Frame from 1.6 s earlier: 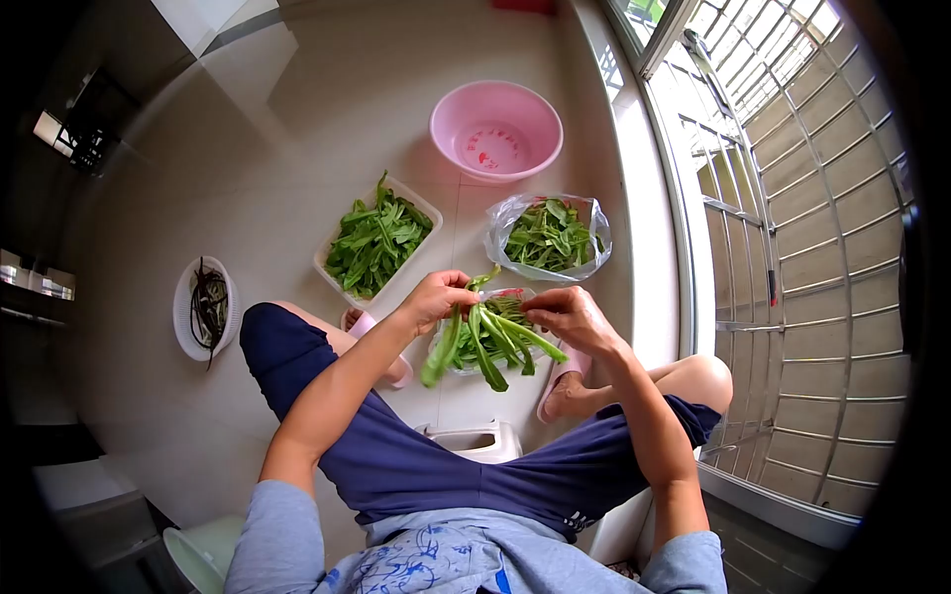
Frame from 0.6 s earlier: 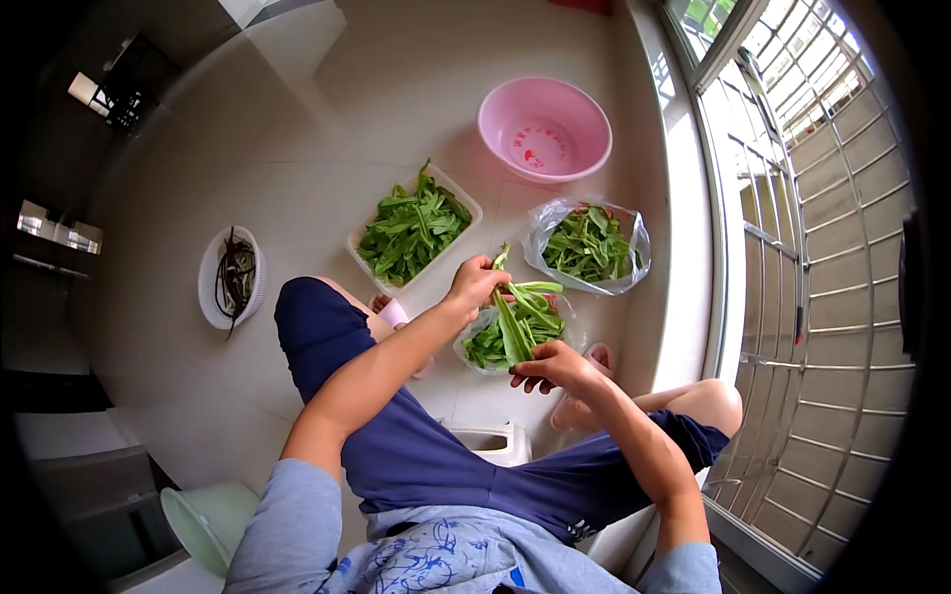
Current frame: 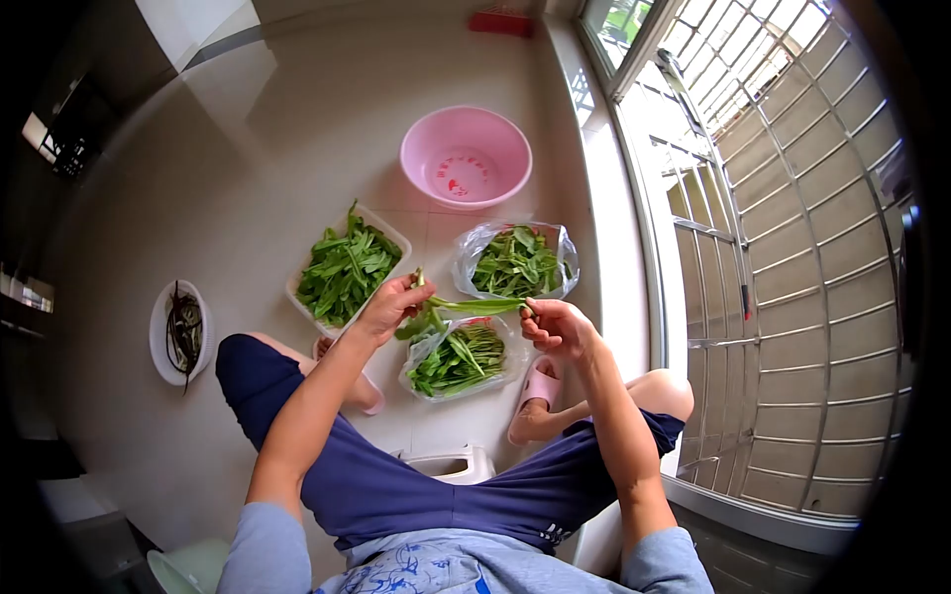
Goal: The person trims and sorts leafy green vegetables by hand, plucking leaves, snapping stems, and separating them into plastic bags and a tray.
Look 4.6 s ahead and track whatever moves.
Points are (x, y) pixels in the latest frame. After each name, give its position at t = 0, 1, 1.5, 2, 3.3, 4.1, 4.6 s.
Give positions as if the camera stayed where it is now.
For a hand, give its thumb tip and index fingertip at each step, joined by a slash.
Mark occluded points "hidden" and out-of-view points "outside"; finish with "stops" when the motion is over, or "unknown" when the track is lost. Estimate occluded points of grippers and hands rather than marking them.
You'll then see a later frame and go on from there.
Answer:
leafy green vegetable stalk: (443, 309) (437, 308) (442, 328) (444, 325) (455, 346) (471, 358) (496, 350)
left hand: (431, 286)/(429, 288) (433, 290)/(429, 291) (444, 296)/(442, 296) (443, 298)/(436, 294) (450, 304)/(448, 300) (442, 313)/(457, 306) (431, 311)/(448, 299)
right hand: (532, 300)/(530, 316) (542, 266)/(549, 233) (464, 327)/(463, 331) (475, 310)/(468, 317) (464, 316)/(459, 320) (465, 320)/(460, 331) (485, 301)/(484, 310)

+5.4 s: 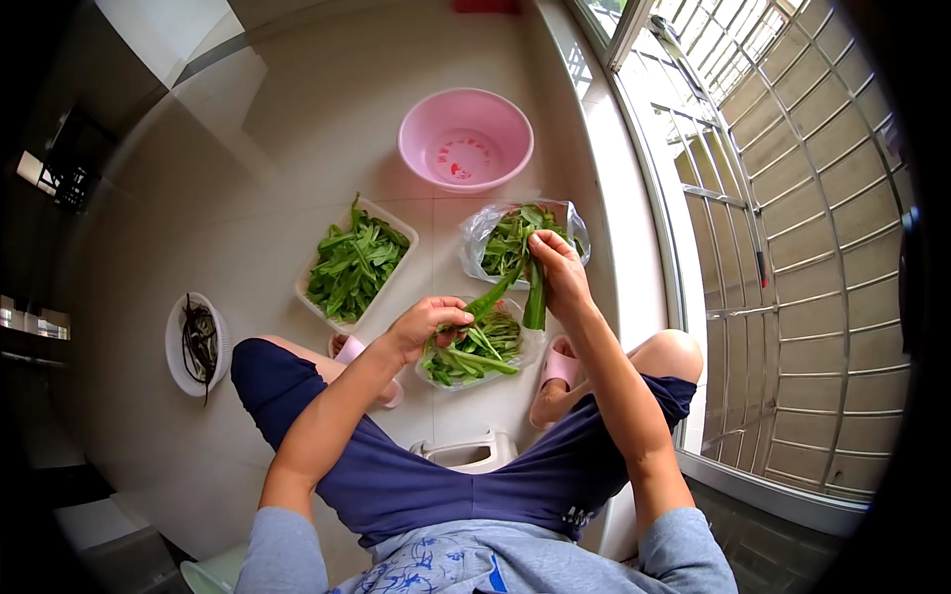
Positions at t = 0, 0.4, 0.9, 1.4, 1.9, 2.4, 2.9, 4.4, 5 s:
leafy green vegetable stalk: (520, 275) (503, 264) (340, 247) hidden hidden hidden hidden hidden hidden
leafy green vegetable stalk: hidden hidden hidden hidden (466, 327) (456, 311) (468, 339) (458, 356) (457, 353)
left hand: (468, 316)/(468, 321) (478, 342)/(479, 347) (448, 337)/(449, 342) (451, 317)/(456, 320) (463, 288)/(483, 286) (447, 259)/(458, 255) (463, 287)/(472, 281) (460, 300)/(465, 299) (461, 302)/(469, 304)
right hand: (533, 237)/(529, 238) (521, 225)/(513, 221) (353, 219)/(358, 216) (454, 319)/(441, 311) (526, 267)/(522, 253) (465, 324)/(469, 307) (481, 305)/(472, 310) (465, 322)/(471, 330) (478, 320)/(474, 333)

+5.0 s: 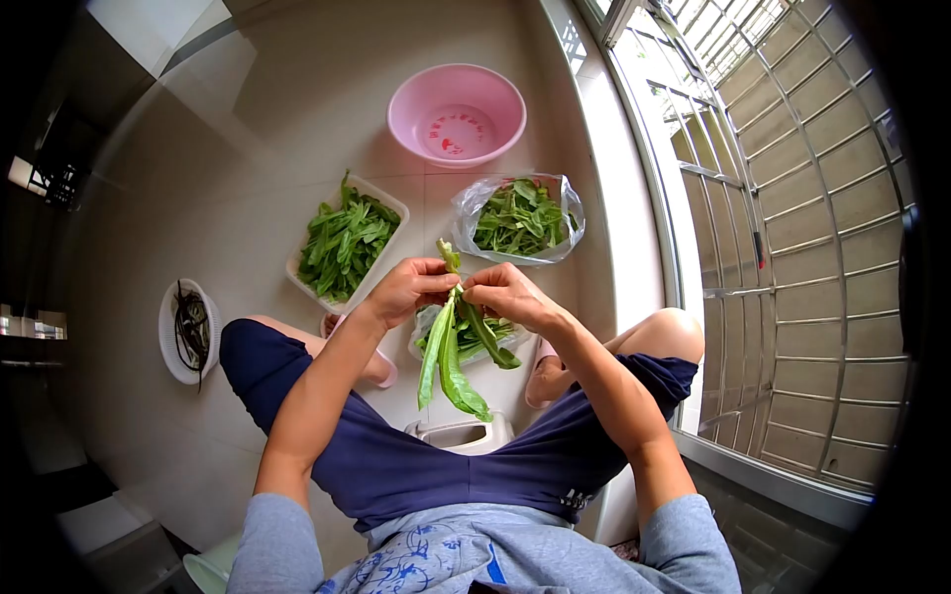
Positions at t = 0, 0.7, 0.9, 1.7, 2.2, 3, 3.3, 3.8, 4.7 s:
leafy green vegetable stalk: (450, 330) (445, 322) (445, 322) (448, 313) (448, 317) (447, 319) (414, 305) (433, 332) (426, 352)
long green leaves: hidden hidden hidden hidden hidden (502, 326) (505, 314) (518, 262) (453, 243)
left hand: (453, 277)/(461, 279) (446, 260)/(457, 262) (445, 257)/(458, 260) (433, 250)/(444, 248) (436, 251)/(450, 256) (437, 251)/(452, 256) (428, 249)/(444, 254) (449, 285)/(460, 281) (458, 297)/(460, 290)
right hand: (471, 295)/(467, 309) (472, 272)/(459, 276) (474, 269)/(463, 273) (458, 283)/(456, 288) (457, 285)/(457, 287) (468, 277)/(459, 280) (479, 266)/(473, 271) (518, 215)/(514, 218) (459, 205)/(457, 207)

